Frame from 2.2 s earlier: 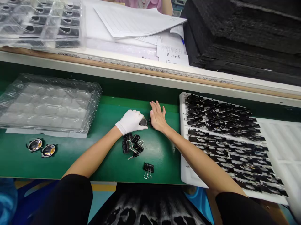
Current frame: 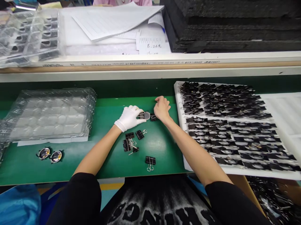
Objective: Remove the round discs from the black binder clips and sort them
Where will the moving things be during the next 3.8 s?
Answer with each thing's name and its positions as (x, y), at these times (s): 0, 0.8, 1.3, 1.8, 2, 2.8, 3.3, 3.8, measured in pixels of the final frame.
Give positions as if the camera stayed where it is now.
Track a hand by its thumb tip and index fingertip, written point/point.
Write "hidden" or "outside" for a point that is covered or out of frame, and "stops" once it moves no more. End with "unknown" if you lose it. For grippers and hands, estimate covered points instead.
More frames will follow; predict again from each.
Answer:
round watch case with dark disc: (147, 116) (150, 117) (150, 115) (175, 140) (189, 167) (212, 159) (211, 162) hidden
black binder clip: (142, 115) (145, 117) (146, 115) (168, 139) (182, 164) (205, 158) (204, 161) hidden
black binder clip: (153, 117) (154, 117) (155, 115) (183, 141) (198, 171) (220, 160) (218, 162) hidden
white foam tray full of clipped discs: (228, 126) (228, 126) (228, 126) (228, 126) (228, 126) (228, 126) (230, 127) (208, 123)
left hand: (145, 120)/(142, 113) (148, 121)/(146, 114) (148, 119)/(144, 116) (168, 139)/(158, 143) (184, 168)/(178, 158) (202, 162)/(196, 155) (194, 174)/(196, 155) (151, 160)/(140, 135)
right hand: (158, 103)/(155, 101) (162, 107)/(158, 103) (165, 94)/(160, 95) (185, 143)/(179, 136) (206, 175)/(203, 167) (221, 166)/(217, 161) (182, 172)/(185, 166) (178, 168)/(191, 169)

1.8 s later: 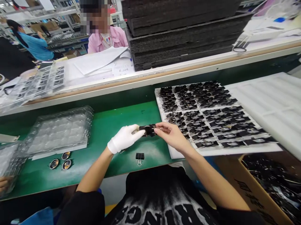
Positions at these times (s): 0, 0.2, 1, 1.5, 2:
round watch case with dark disc: (149, 130) (163, 149) (188, 144) (185, 145) hidden
black binder clip: (143, 130) (157, 149) (182, 144) (180, 146) hidden
black binder clip: (153, 129) (169, 151) (194, 143) (191, 144) hidden
white foam tray full of clipped discs: (205, 116) (205, 116) (205, 116) (207, 117) (190, 118)
left hand: (143, 131)/(139, 136) (161, 153)/(158, 147) (180, 148)/(176, 144) (175, 160)/(170, 141) (141, 157)/(128, 135)
right hand: (154, 130)/(153, 127) (175, 153)/(173, 147) (197, 149)/(194, 146) (173, 165)/(173, 158) (172, 164)/(179, 160)

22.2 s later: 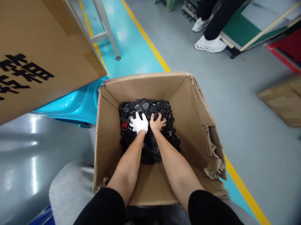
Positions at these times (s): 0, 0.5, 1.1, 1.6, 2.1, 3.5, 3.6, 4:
handful of black round discs: (148, 122) (148, 121) (205, 84) hidden hidden hidden hidden hidden
left hand: (141, 114)/(135, 113) (144, 112)/(146, 114) (157, 74)/(159, 77) unknown
right hand: (154, 116)/(158, 115) (150, 116)/(149, 114) (190, 88)/(186, 82) unknown

